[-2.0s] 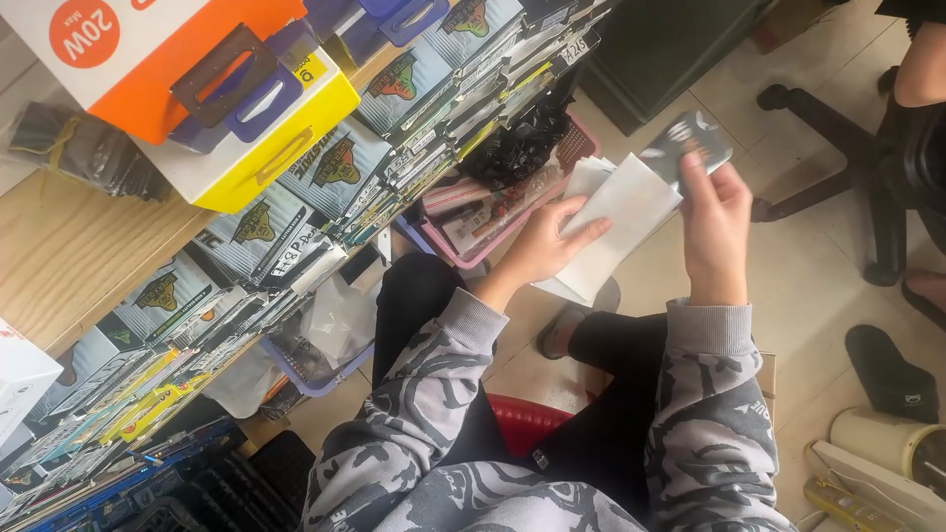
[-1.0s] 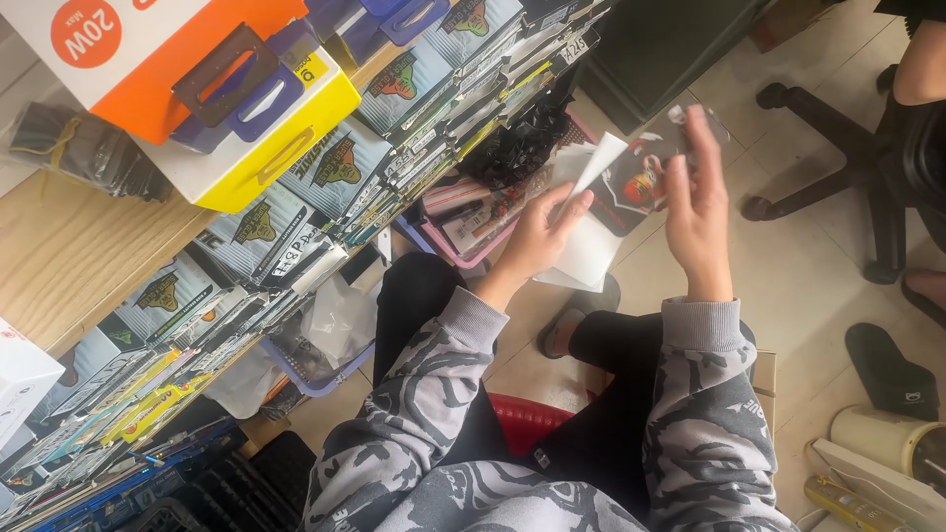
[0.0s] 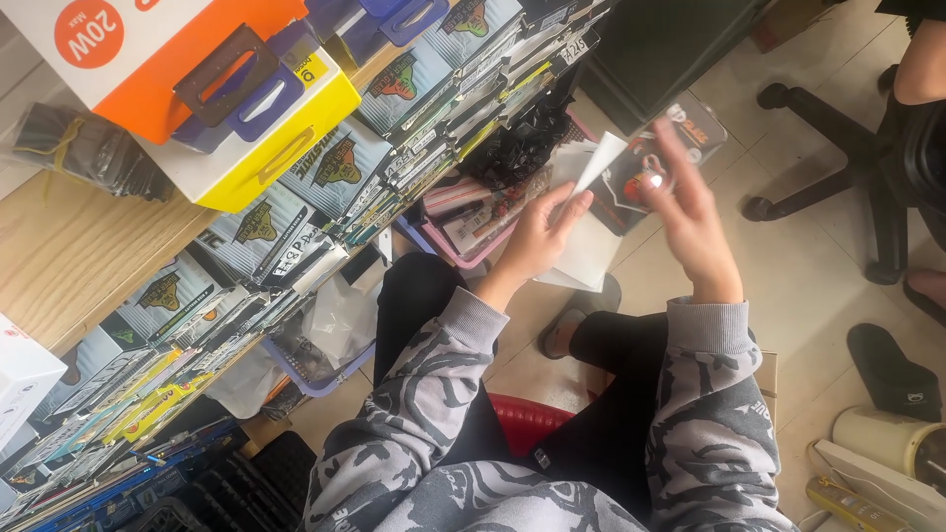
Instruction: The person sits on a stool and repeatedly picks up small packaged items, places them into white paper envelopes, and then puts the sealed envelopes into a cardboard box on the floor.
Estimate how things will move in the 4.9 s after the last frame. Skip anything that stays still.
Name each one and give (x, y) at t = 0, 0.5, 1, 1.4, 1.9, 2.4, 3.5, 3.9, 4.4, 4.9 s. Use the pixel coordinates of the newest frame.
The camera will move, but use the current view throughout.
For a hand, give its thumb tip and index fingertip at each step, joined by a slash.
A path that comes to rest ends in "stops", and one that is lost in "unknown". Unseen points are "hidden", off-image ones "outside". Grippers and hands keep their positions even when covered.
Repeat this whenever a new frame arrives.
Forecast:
black HD Glass screen protector: (653, 166) (654, 178) (636, 140) (650, 162) (635, 140) (649, 163) (658, 180) (635, 147) (652, 164) (632, 132)
white paper envelope: (597, 163) (602, 168) (577, 152) (594, 160) (575, 149) (595, 160) (607, 172) (583, 155) (596, 164) (571, 148)
left hand: (587, 201)/(594, 210) (591, 200)/(594, 213) (570, 184)/(581, 196) (583, 194)/(591, 205) (567, 184)/(578, 191) (582, 194)/(593, 197) (593, 206)/(596, 197) (578, 185)/(592, 194) (584, 197)/(591, 211) (565, 183)/(574, 186)
right hand: (645, 176)/(656, 124) (678, 158)/(678, 117) (596, 218)/(576, 191) (658, 166)/(646, 133) (608, 206)/(589, 178) (678, 161)/(693, 110) (679, 159)/(712, 105) (590, 231)/(579, 183) (675, 159)/(721, 106) (602, 219)/(585, 202)

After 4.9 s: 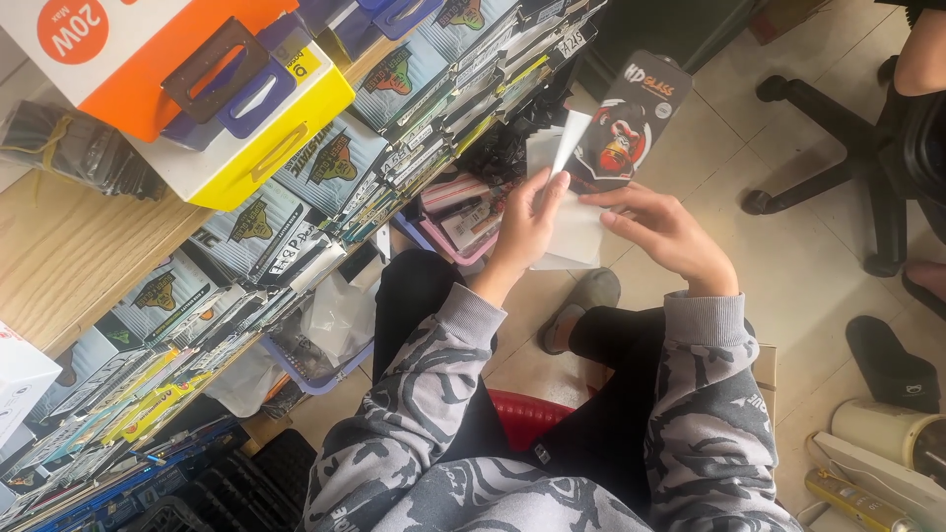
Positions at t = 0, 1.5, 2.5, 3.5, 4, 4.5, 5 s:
stack of white envelopes: (568, 216) (582, 235) (575, 180) (570, 179) (581, 200) (604, 222) (620, 232)
black HD Glass screen protector: (630, 126) (657, 158) (695, 135) (612, 176) hidden hidden hidden
white paper envelope: (569, 142) (598, 163) (590, 249) (582, 248) (654, 204) (781, 395) (713, 452)
left hand: (563, 177)/(572, 180) (590, 201)/(596, 209) (592, 209)/(595, 220) (596, 194)/(608, 205) (578, 187)/(596, 189) (601, 195)/(623, 204) (618, 208)/(633, 217)
right hand: (600, 214)/(583, 197) (654, 154)/(661, 134) (702, 138)/(705, 122) (632, 174)/(628, 154) (709, 183)/(718, 154) (819, 414)/(823, 416) (736, 474)/(737, 468)

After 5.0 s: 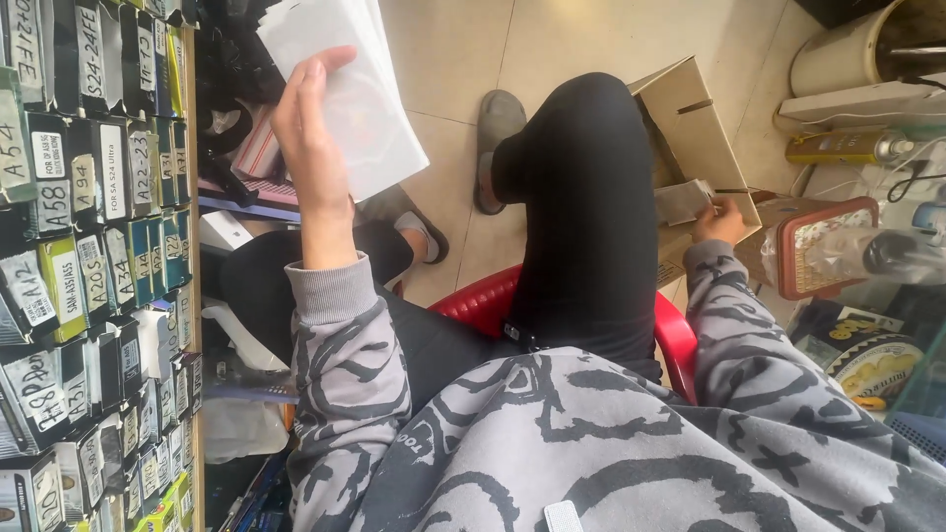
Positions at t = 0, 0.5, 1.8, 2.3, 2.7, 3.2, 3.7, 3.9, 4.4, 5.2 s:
stack of white envelopes: (352, 96) (349, 95) (230, 97) (223, 118) (272, 110) (295, 158) (281, 139) (297, 132) (331, 134) (291, 152)
white paper envelope: hidden hidden (305, 99) (284, 129) (323, 111) (213, 35) (163, 17) (178, 9) (250, 9) (194, 23)
left hand: (312, 70)/(357, 60) (322, 78)/(352, 56) (273, 95)/(291, 80) (265, 111)/(299, 132) (286, 109)/(314, 72) (254, 104)/(296, 131) (223, 91)/(264, 79) (239, 86)/(265, 67) (295, 91)/(316, 74) (245, 103)/(279, 129)
right hand: (710, 207)/(709, 201) (708, 199)/(730, 187) outside outside outside outside (248, 50)/outside (261, 110)/(214, 75) outside outside

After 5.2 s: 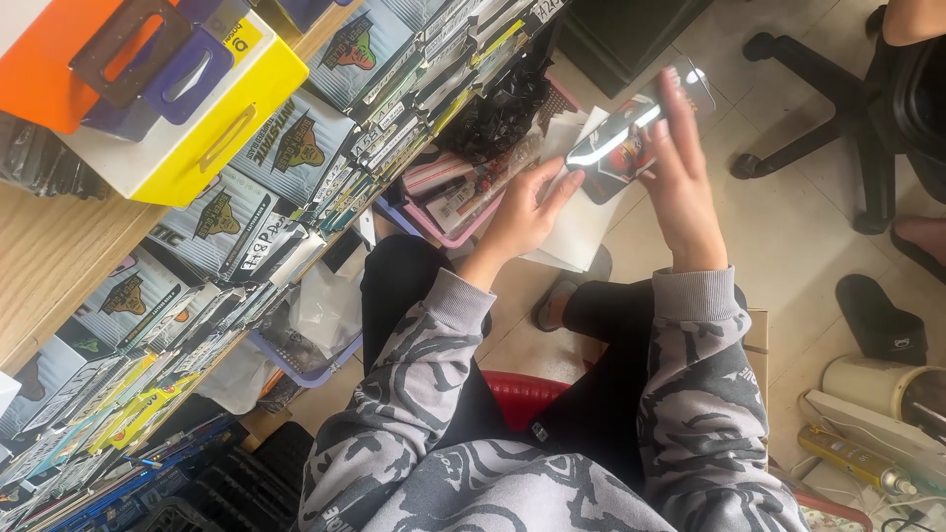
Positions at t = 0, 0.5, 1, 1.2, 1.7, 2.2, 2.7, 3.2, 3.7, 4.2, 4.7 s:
stack of white envelopes: (573, 214) (561, 195) (573, 210) (570, 207) (564, 195) (573, 212) (573, 213) (576, 212) (558, 157) stops
black HD Glass screen protector: (639, 133) (609, 100) (631, 126) (625, 119) (614, 96) (637, 125) (637, 124) (643, 121) (622, 144) (678, 100) (634, 129)
white paper envelope: (590, 127) (556, 109) (582, 123) (577, 118) (557, 107) (585, 123) (584, 124) (586, 125) (572, 232) stops
left hand: (580, 177)/(572, 198) (556, 157)/(568, 162) (577, 172)/(588, 180) (574, 168)/(556, 196) (555, 159)/(563, 173) (579, 174)/(589, 175) (588, 167)/(598, 177) (589, 176)/(594, 179) (568, 172)/(581, 173) (583, 182)/(596, 178) (582, 179)/(596, 174)
right hand: (660, 123)/(664, 72) (583, 187)/(562, 144) (676, 116)/(691, 64) (667, 119)/(687, 65) (612, 155)/(579, 152) (640, 133)/(655, 76) (624, 151)/(603, 120) (654, 126)/(666, 92) (626, 142)/(630, 117) (687, 113)/(702, 88) (633, 147)/(633, 132)

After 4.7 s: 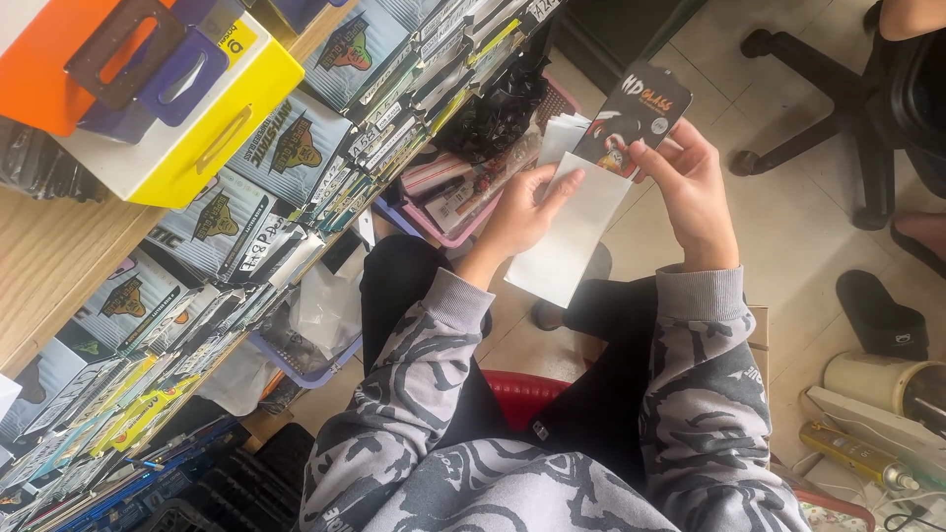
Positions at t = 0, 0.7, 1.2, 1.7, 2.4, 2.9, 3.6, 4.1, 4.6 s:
stack of white envelopes: (560, 154) (571, 146) (569, 182) (600, 200) (598, 197) (569, 173) (554, 144) (571, 168) (557, 188)
white paper envelope: (569, 231) (563, 226) (729, 179) (725, 417) (714, 415) hidden hidden hidden hidden
black HD Glass screen protector: hidden hidden hidden hidden hidden hidden hidden (663, 123) (759, 108)
left hand: (580, 177)/(595, 171) (575, 167)/(585, 170) (559, 158)/(584, 160) (596, 175)/(616, 181) (594, 186)/(616, 177) (572, 170)/(576, 153) (580, 169)/(587, 170) (589, 188)/(585, 201) (582, 168)/(581, 188)
right hand: (631, 144)/(631, 129) (594, 179)/(592, 149) (797, 176)/(807, 166) (753, 428)/(756, 429) (745, 414)/(755, 413) (702, 133)/(700, 125) (665, 110)/(634, 118) (696, 113)/(681, 125) (822, 104)/(791, 136)

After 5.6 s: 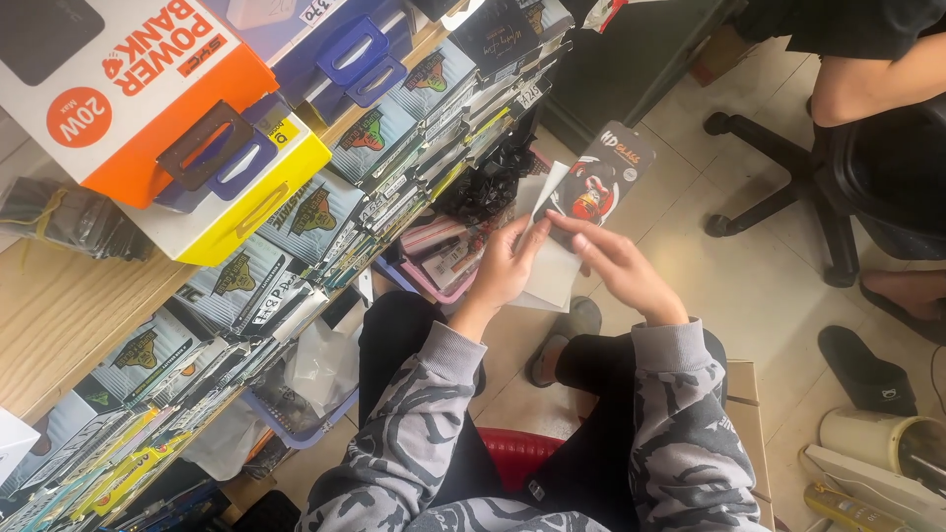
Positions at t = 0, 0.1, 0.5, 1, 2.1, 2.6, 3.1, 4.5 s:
black HD Glass screen protector: (597, 186) (603, 194) (607, 200) (609, 215) (583, 177) (607, 206) (604, 201) (623, 206)
white paper envelope: (550, 188) (557, 191) (563, 194) (575, 202) (534, 181) (564, 199) (562, 195) (573, 211)
left hand: (549, 220)/(564, 228) (549, 229)/(563, 232) (556, 231)/(568, 234) (563, 241)/(570, 256) (532, 218)/(545, 227) (553, 238)/(565, 240) (550, 234)/(563, 235) (565, 234)/(570, 232)
right hand: (574, 235)/(550, 216) (602, 216)/(579, 192) (592, 228)/(591, 181) (649, 193)/(670, 147) (565, 248)/(543, 224) (638, 193)/(661, 147) (593, 224)/(582, 189) (628, 200)/(624, 182)

